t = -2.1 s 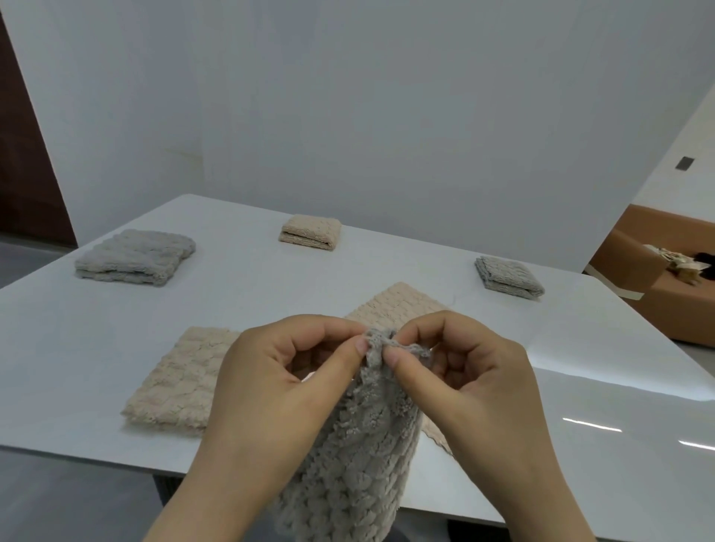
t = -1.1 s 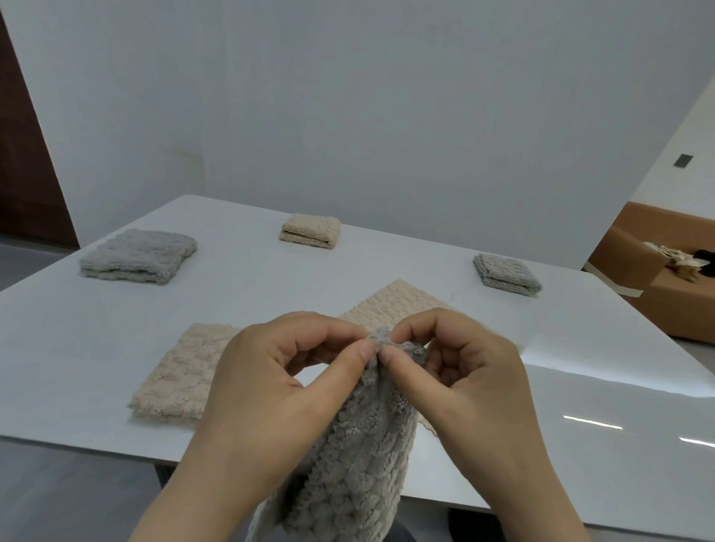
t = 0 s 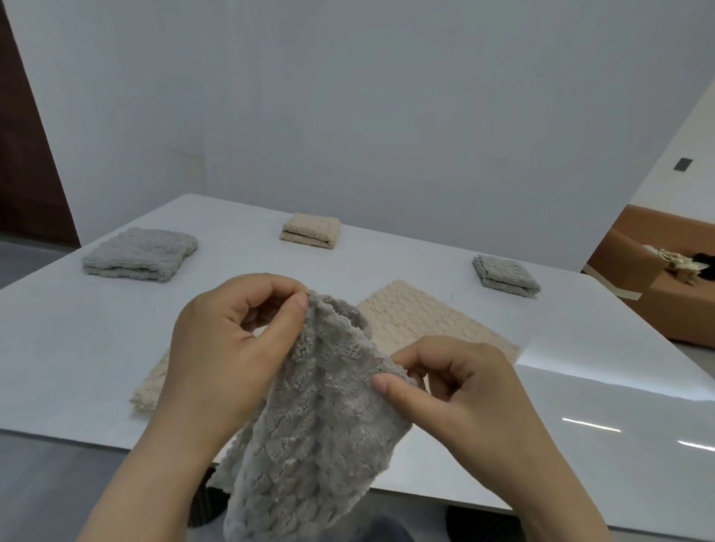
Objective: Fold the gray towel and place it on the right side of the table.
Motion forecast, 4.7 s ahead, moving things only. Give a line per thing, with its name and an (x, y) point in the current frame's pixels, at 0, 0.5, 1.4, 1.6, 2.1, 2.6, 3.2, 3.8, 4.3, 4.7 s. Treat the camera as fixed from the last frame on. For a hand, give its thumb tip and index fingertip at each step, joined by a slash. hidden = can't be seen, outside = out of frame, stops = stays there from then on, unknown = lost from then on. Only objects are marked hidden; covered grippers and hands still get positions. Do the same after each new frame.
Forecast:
gray textured towel: (318, 422) (319, 411) (352, 443) (358, 451) (371, 453) (393, 445) (407, 438) (410, 433) (407, 439) (404, 441)
left hand: (304, 297)/(318, 302) (277, 292)/(288, 300) (368, 336)/(383, 347) (376, 344)/(389, 342) (392, 376)/(386, 368) (399, 410)/(377, 420) (382, 445)/(350, 453) (347, 462)/(316, 468) (323, 457)/(273, 473) (295, 466)/(269, 475)
right hand: (376, 385)/(390, 396) (415, 351)/(428, 373) (396, 349)/(387, 328) (390, 358)/(384, 357) (405, 352)/(397, 359) (434, 329)/(433, 341) (456, 323)/(451, 334) (488, 313)/(481, 324) (507, 327)/(503, 333) (509, 342)/(501, 345)

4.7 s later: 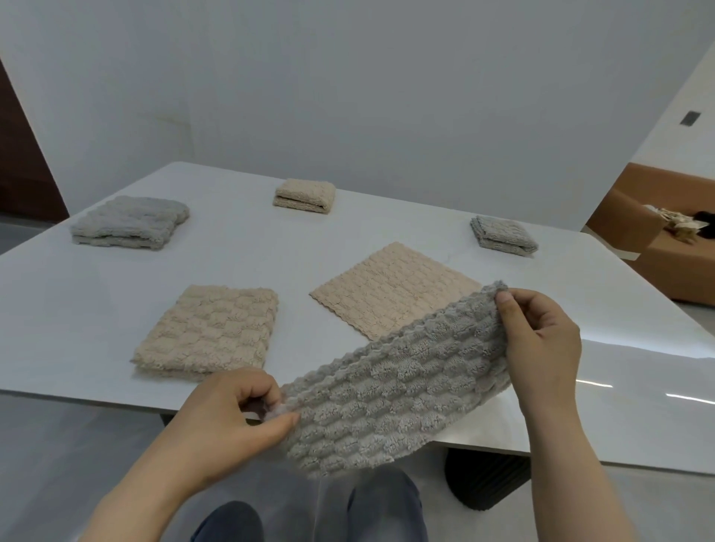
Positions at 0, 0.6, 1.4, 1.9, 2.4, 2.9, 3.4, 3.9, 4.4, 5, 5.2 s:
gray textured towel: (400, 388) (389, 398) (365, 390) (358, 392) (374, 369) (371, 382) (371, 393) (361, 405) (356, 413) (345, 412) (321, 398)
left hand: (295, 414)/(269, 422) (291, 395)/(243, 425) (260, 346)/(267, 371) (248, 334)/(244, 348) (310, 324)/(309, 337) (363, 334)/(360, 321) (362, 346)/(382, 329) (351, 348)/(371, 329) (340, 344)/(353, 322) (336, 344)/(327, 347) (312, 334)/(301, 345)
right hand: (503, 292)/(496, 295) (502, 302)/(494, 306) (481, 314)/(470, 322) (476, 318)/(469, 327) (447, 312)/(444, 321) (390, 337)/(392, 337) (376, 348)/(371, 313) (365, 351)/(388, 351) (353, 345)/(389, 351) (352, 347)/(380, 351) (366, 353)/(372, 358)

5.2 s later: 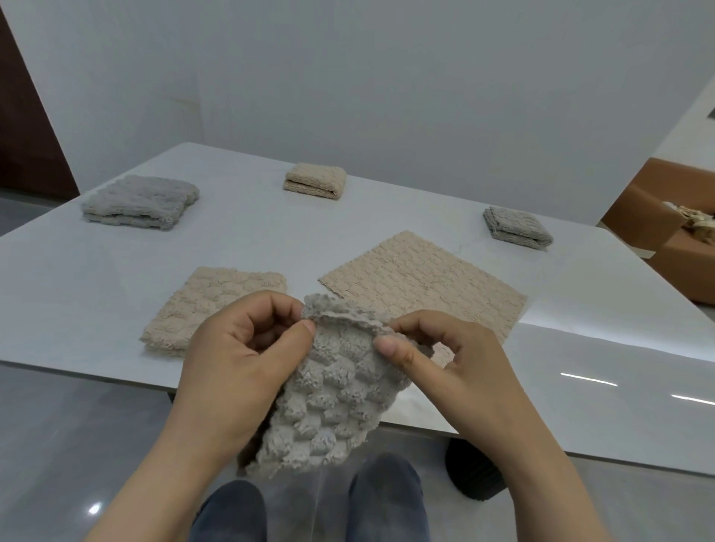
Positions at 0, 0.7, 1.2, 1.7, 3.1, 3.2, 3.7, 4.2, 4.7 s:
gray textured towel: (333, 383) (300, 379) (319, 386) (341, 374) (526, 394) (547, 390) (612, 374) (614, 372) (606, 367)
left hand: (324, 318)/(313, 329) (282, 316)/(279, 322) (269, 307)/(272, 320) (297, 310)/(283, 309) (487, 408)/(481, 353) (507, 404)/(500, 348) (593, 384)/(580, 340) (599, 380)/(588, 341) (555, 366)/(548, 337)
right hand: (380, 340)/(385, 346) (366, 369)/(376, 355) (370, 331)/(383, 306) (379, 344)/(374, 335) (519, 380)/(520, 355) (538, 380)/(541, 356) (617, 374)/(609, 348) (624, 377)/(617, 352) (586, 359)/(578, 335)

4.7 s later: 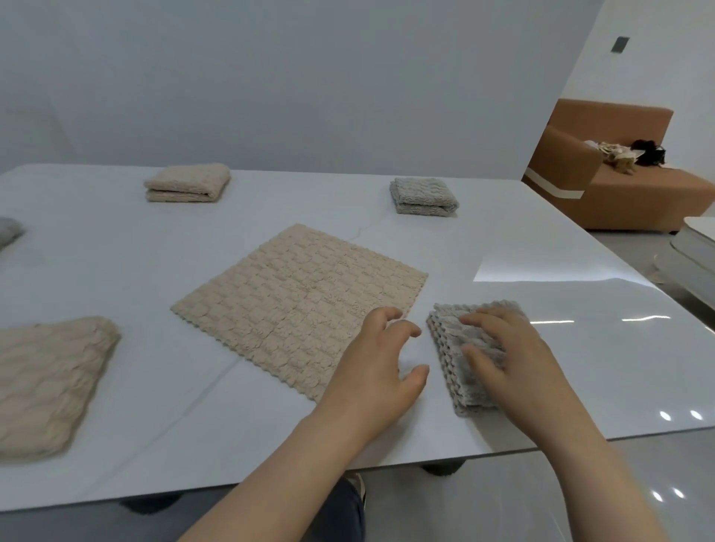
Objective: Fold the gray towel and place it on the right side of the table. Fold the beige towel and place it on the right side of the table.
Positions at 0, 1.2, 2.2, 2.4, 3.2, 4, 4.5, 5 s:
gray textured towel: (471, 355) (400, 442) stops
beige textured towel: (304, 302) (301, 296) (253, 350) (250, 356) (271, 338) (231, 336) (225, 325) (183, 318)
left hand: (428, 361)/(423, 325) (181, 407)/(187, 373) (200, 417)/(197, 427) (159, 419)/(163, 425) (14, 315)/(29, 325) outside outside outside
right hand: (466, 342)/(458, 315) (299, 357)/(295, 363) (264, 413)/(255, 429) (275, 389)/(263, 404) (340, 285)/(304, 283) (335, 157)/(387, 210) (292, 136)/(347, 213) (192, 165)/(201, 109)

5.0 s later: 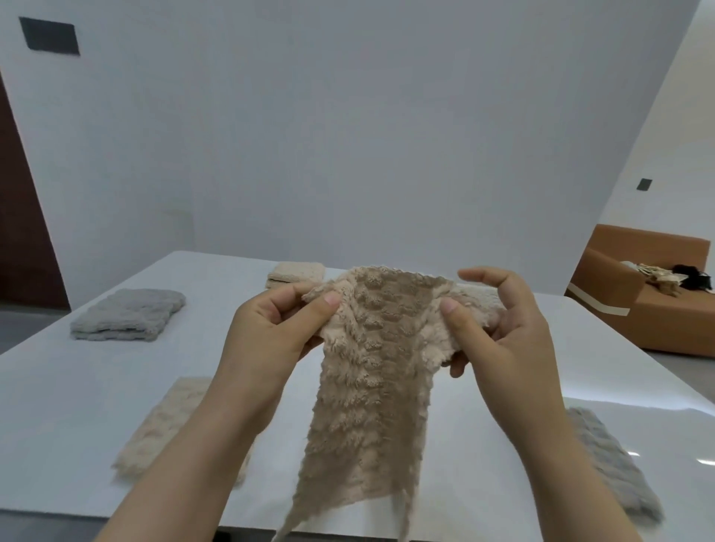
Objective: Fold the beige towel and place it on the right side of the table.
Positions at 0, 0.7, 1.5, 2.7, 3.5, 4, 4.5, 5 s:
beige textured towel: (374, 386) (338, 408) (342, 423) (332, 433) (334, 410) (351, 420) (356, 431) (373, 423)
left hand: (340, 297)/(345, 296) (326, 329)/(331, 316) (357, 340)/(368, 339) (338, 344)/(350, 351) (274, 295)/(283, 304) (316, 303)/(329, 312) (352, 316)/(364, 319) (366, 359)/(350, 363)
right hand: (445, 303)/(455, 278) (386, 375)/(380, 324) (358, 356)/(369, 361) (357, 368)/(373, 377) (422, 338)/(421, 337) (405, 325)/(397, 283) (373, 323)/(372, 326) (378, 313)/(373, 303)

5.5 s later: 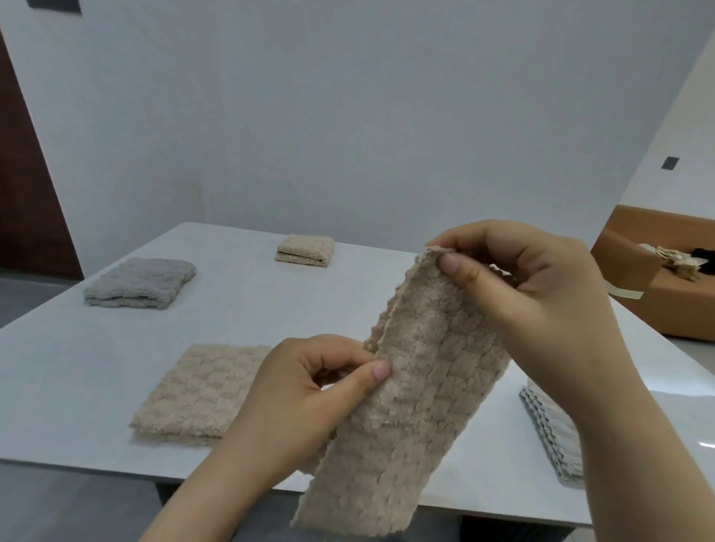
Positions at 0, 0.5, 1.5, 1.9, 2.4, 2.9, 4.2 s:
beige textured towel: (408, 391) (420, 366) (414, 357) (395, 358) (380, 386) (376, 397) (381, 418)
left hand: (394, 362)/(391, 386) (379, 390)/(370, 404) (317, 412)/(307, 440) (273, 380)/(278, 385) (257, 363)/(252, 363) (260, 348)/(254, 363) (369, 356)/(367, 352)
right hand: (440, 260)/(427, 256) (461, 244)/(452, 237) (492, 241)/(486, 232) (502, 267)/(497, 261) (510, 326)/(507, 317) (510, 341)/(505, 339) (401, 361)/(405, 368)

